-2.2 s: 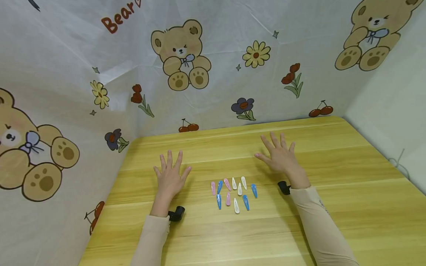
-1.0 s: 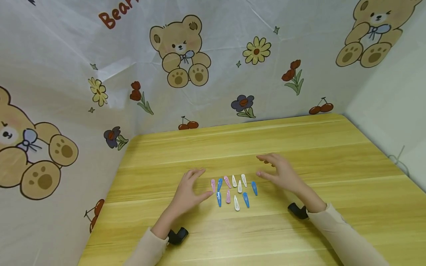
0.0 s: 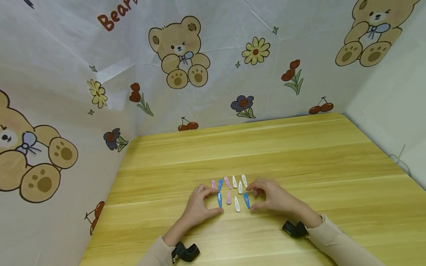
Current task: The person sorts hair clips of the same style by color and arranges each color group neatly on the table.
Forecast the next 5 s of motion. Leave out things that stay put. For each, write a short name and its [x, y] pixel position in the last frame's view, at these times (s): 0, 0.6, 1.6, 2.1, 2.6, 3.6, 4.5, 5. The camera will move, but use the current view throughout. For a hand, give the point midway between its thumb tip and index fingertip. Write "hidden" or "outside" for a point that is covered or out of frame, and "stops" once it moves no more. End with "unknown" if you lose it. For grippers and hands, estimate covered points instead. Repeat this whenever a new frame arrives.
blue hair clip: [220, 199] [220, 199] [210, 174] [209, 161] stops
blue hair clip: [247, 200] [247, 200] [239, 171] [221, 154] [216, 159] stops
blue hair clip: [220, 185] [220, 185] [220, 185] [220, 185] [220, 185] [220, 185] [220, 184] [220, 172]
left hand: [224, 203] [224, 202] [214, 176] [213, 162] stops
right hand: [251, 201] [250, 204] [242, 174] [224, 156] [219, 162] [223, 181] [220, 189] [222, 174]

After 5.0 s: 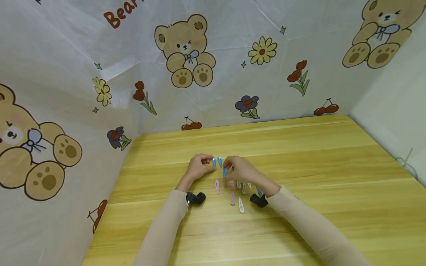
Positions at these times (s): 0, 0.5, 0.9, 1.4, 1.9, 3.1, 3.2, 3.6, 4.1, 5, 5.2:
blue hair clip: [224, 172] [224, 154] [226, 158] stops
blue hair clip: [260, 191] [260, 191] [260, 191] [260, 191] [260, 191] [260, 191] [260, 191] [260, 191] [259, 189] [252, 168] [242, 157]
right hand: [226, 174] [226, 156] [228, 160] [226, 161] [233, 157] [267, 175] [265, 179] [264, 190] [262, 192] [254, 170] [245, 158]

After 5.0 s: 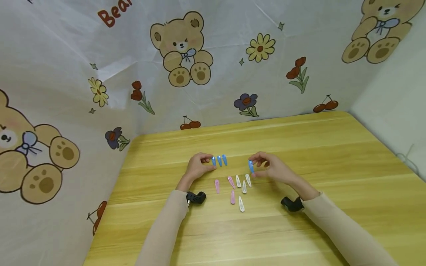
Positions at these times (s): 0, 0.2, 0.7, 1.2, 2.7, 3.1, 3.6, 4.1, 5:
blue hair clip: [251, 167] [241, 156] [230, 154] stops
pink hair clip: [217, 186] [217, 186] [217, 186] [217, 186] [217, 186] [217, 186] [217, 185] [217, 186] [217, 176]
pink hair clip: [231, 182] [231, 182] [231, 182] [231, 182] [231, 182] [231, 182] [231, 182] [231, 182] [226, 173]
left hand: [218, 163] [217, 163] [218, 163] [218, 163] [215, 160] [216, 173] [221, 186] [221, 188] [221, 179]
right hand: [253, 168] [244, 157] [232, 156] [231, 160] [239, 171] [236, 175] [233, 181] [233, 184] [227, 176]

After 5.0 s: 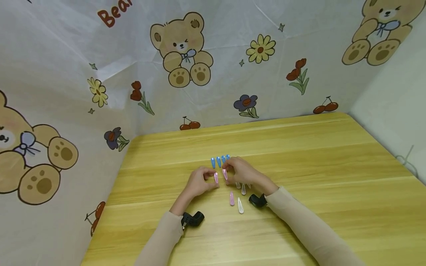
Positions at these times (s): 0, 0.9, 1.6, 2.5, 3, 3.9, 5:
pink hair clip: [232, 199] [232, 199] [232, 199] [231, 198] [231, 179] [228, 173] [228, 173]
right hand: [227, 177] [225, 177] [234, 199] [235, 201] [234, 182] [231, 175] [242, 181]

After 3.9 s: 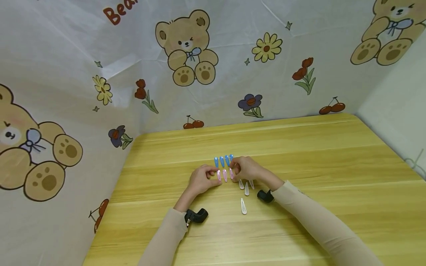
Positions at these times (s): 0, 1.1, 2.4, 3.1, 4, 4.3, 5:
white hair clip: [244, 207] [244, 207] [244, 207] [244, 206] [225, 188] [218, 188] [218, 190]
white hair clip: [252, 183] [252, 183] [252, 183] [252, 183] [243, 180] [230, 186] [226, 190]
left hand: [223, 177] [223, 178] [240, 193] [249, 208] [230, 191] [222, 189] [223, 192]
right hand: [235, 175] [246, 181] [255, 185] [254, 185] [245, 183] [232, 188] [229, 193]

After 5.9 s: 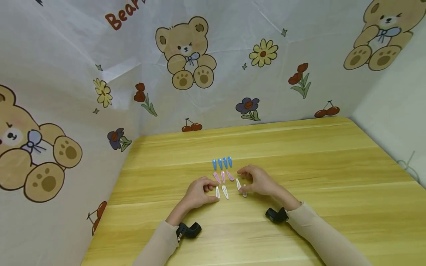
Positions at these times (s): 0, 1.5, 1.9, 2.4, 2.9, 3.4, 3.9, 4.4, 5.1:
right hand: [241, 183] [240, 186] [240, 186] [240, 186] [239, 187] [240, 186] [239, 187] [239, 187] [235, 192]

